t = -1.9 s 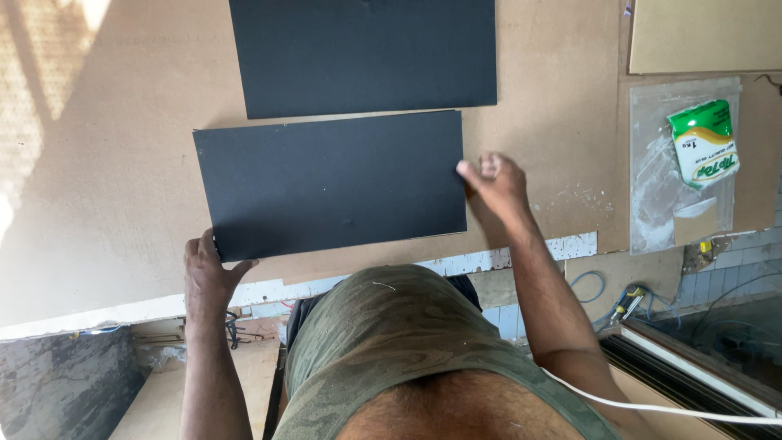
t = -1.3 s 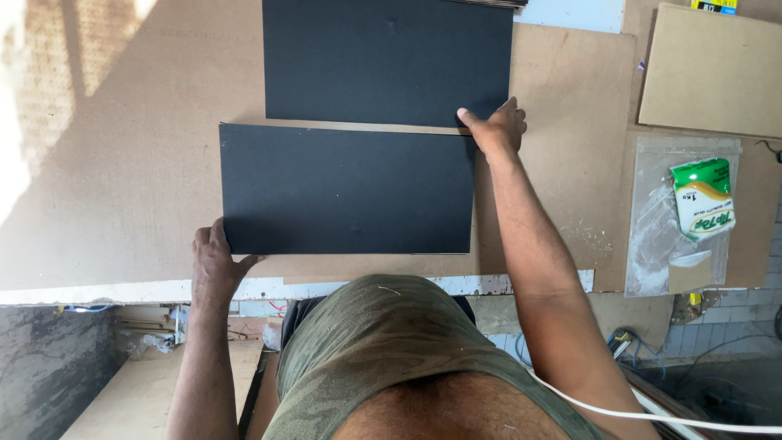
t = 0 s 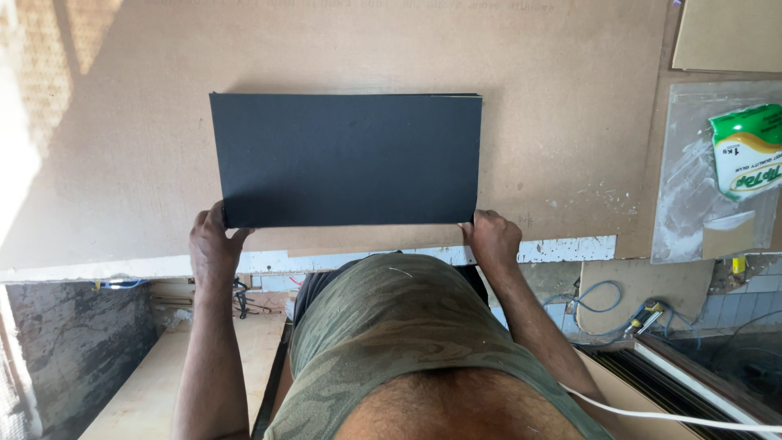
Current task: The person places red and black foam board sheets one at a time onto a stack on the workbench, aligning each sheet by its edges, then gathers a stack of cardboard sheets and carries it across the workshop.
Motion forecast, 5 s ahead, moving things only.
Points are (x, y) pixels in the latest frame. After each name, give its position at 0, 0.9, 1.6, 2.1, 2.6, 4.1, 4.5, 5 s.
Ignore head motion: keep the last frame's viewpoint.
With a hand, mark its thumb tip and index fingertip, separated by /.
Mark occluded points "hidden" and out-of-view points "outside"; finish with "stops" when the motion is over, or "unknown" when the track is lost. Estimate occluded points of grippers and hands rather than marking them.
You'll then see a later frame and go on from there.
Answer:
black board sheet: hidden outside (405, 34) (258, 94) (368, 188) (344, 159) stops
left hand: (250, 230)/(229, 208) (252, 264)/(195, 240) (290, 186)/(256, 154) (212, 177)/(219, 165) (266, 162)/(260, 126) (254, 229)/(220, 203) (252, 247)/(202, 221) (243, 226)/(164, 204)
right hand: (459, 226)/(476, 225) outside (501, 154)/(499, 130) (517, 179)/(549, 134) (573, 225)/(549, 160) (478, 83)/(510, 64) outside (509, 48)/(498, 46)

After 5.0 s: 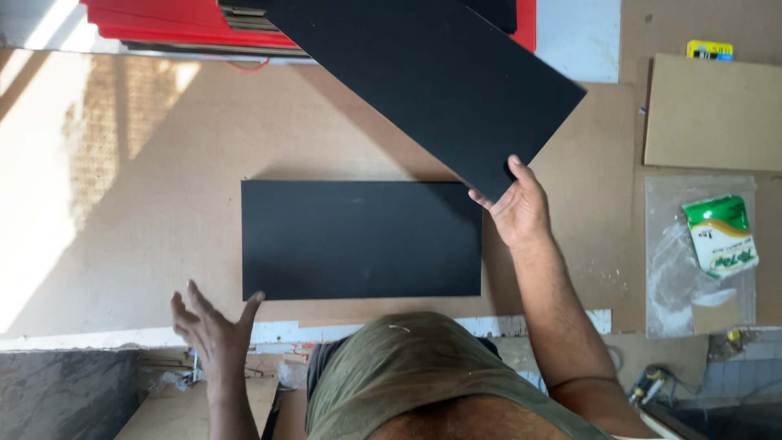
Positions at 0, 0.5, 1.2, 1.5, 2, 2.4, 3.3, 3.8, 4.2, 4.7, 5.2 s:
black board sheet: (428, 76) (383, 187) (361, 237) (355, 235) (360, 257) stops
black board sheet: hidden hidden hidden hidden (354, 1) outside (490, 171) (374, 220) (356, 220) (345, 209) (227, 164)
left hand: (262, 302)/(193, 282) (213, 282)/(205, 248) (276, 315)/(233, 277) (262, 301)/(249, 290) (258, 312)/(220, 277) (243, 317)/(192, 294) (267, 269)/(235, 243) (203, 294)/(212, 274) (149, 276)/(151, 241) (103, 311)/(104, 240) (224, 286)/(205, 244)
right hand: (510, 163)/(500, 159) (550, 257)/(541, 230) (463, 301)/(494, 269) (460, 306)/(481, 294) (494, 151)/(512, 142) (509, 5)/(507, 15) (585, 246)/(576, 228) (541, 283)/(533, 253) (559, 273)/(552, 225) (582, 257)/(596, 215) (465, 278)/(467, 254)

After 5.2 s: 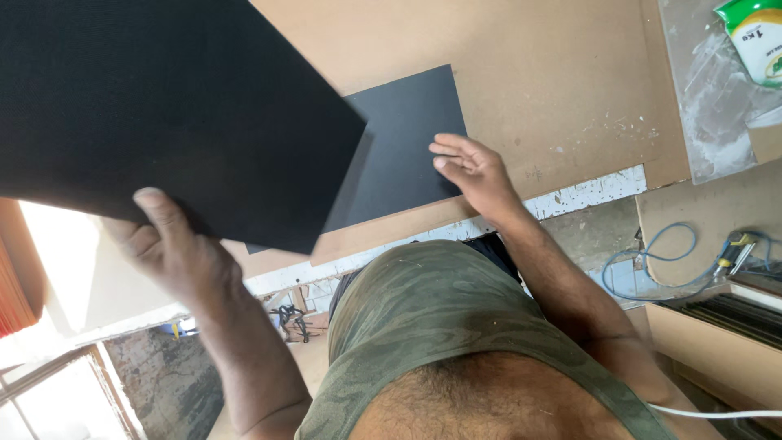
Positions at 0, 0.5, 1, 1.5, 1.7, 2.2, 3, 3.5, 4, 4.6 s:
stack of black boards: (397, 149) (366, 154) (339, 158) (342, 161) (350, 183) (356, 169) (364, 185) (366, 187) (366, 191) (380, 198)
black board sheet: (165, 116) (345, 151) (339, 159) hidden hidden hidden hidden hidden hidden hidden
left hand: (143, 201)/(122, 172) (303, 132)/(278, 90) (254, 174)/(216, 178) (231, 201)/(205, 185) (233, 237)/(198, 210) (217, 230)/(199, 230) (249, 249)/(230, 251) (255, 252)/(237, 252) (256, 254)/(241, 253) (295, 256)/(259, 237)
right hand: (443, 163)/(441, 139) (467, 168)/(480, 136) (439, 157)/(474, 128) (471, 138)/(484, 112) (484, 157)/(498, 118) (466, 179)/(484, 134) (460, 169)/(462, 132) (465, 162)/(477, 151) (467, 162)/(464, 127) (494, 161)/(533, 72)

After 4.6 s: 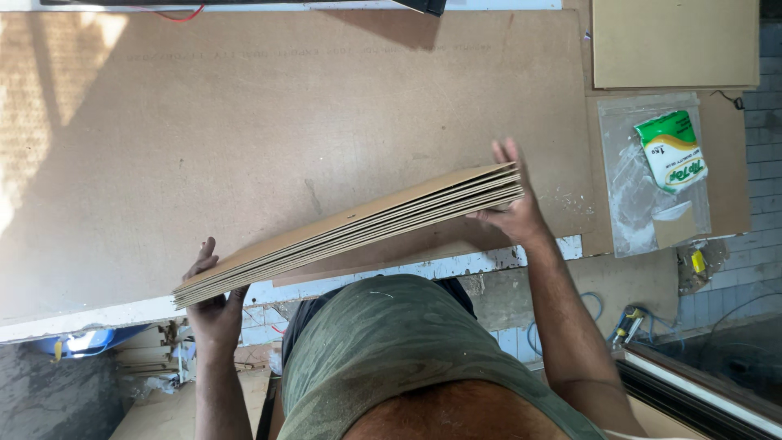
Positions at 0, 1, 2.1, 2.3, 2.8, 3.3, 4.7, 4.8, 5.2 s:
stack of black boards: (354, 231) (318, 200) (334, 194) stops
black board sheet: hidden (383, 3) outside (407, 28) (338, 126) (330, 184) (340, 192) stops
black board sheet: hidden hidden hidden hidden hidden hidden outside outside (412, 74)
left hand: (249, 279)/(212, 253) (214, 236)/(190, 225) (229, 263)/(210, 260) (230, 259)/(213, 254) (124, 238)/(135, 213) (240, 279)/(186, 256) (246, 320)/(151, 320) (241, 312)/(146, 315) (312, 211)/(284, 186)
right hand: (465, 214)/(507, 144) (430, 204)/(439, 180) (427, 65)/(428, 55) (450, 96)/(441, 97) (474, 171)/(461, 162) (436, 245)/(460, 218) (442, 38)/(438, 48) (462, 74)/(457, 80) (497, 162)/(489, 163)

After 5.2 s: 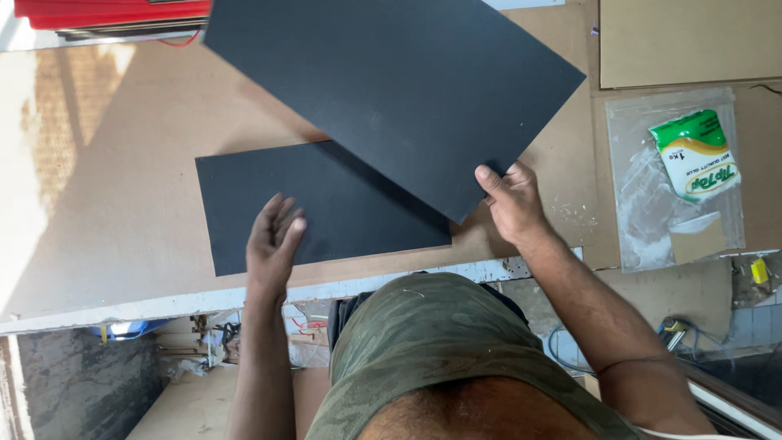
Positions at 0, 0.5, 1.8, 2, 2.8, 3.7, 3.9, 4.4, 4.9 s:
black board sheet: (397, 86) (248, 144) (326, 203) (328, 204) (328, 204) hidden hidden hidden hidden
black board sheet: hidden hidden hidden (393, 16) outside (321, 192) (329, 199) stops
black board sheet: hidden hidden hidden hidden hidden (421, 63) (421, 63) (421, 63) (371, 35)
left hand: (295, 221)/(274, 196) (159, 170)/(181, 173) (235, 279)/(208, 257) (251, 290)/(183, 257) (239, 283)/(176, 268) (227, 255)/(185, 241) (253, 285)/(206, 257) (251, 279)/(199, 255) (267, 257)/(204, 234)
right hand: (478, 173)/(473, 173) (482, 206)/(499, 161) (440, 225)/(459, 211) (422, 82)/(433, 83) (484, 83)/(476, 87) (444, 234)/(462, 222) (437, 253)/(461, 225) (436, 190)/(457, 175) (417, 100)/(413, 97)

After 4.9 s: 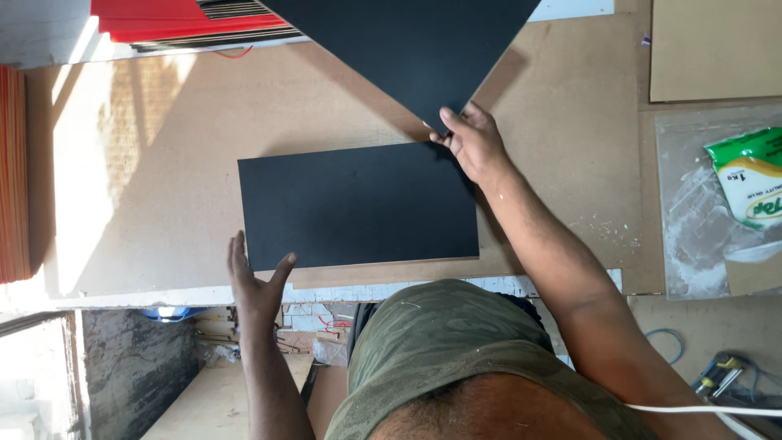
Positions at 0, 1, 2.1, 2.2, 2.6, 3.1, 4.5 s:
black board sheet: (403, 49) (345, 206) (354, 206) (353, 208) (353, 208) (353, 208) hidden
black board sheet: hidden hidden hidden hidden outside (392, 10) (358, 199)
left hand: (295, 258)/(240, 232) (321, 177)/(305, 137) (262, 275)/(239, 254) (265, 283)/(233, 259) (272, 319)/(229, 311) (241, 317)/(204, 323) (344, 165)/(322, 128)
right hand: (447, 111)/(444, 108) (474, 223)/(472, 210) (474, 243)/(495, 236) (472, 183)/(490, 178) outside (461, 74)/(462, 83) (487, 219)/(493, 205)

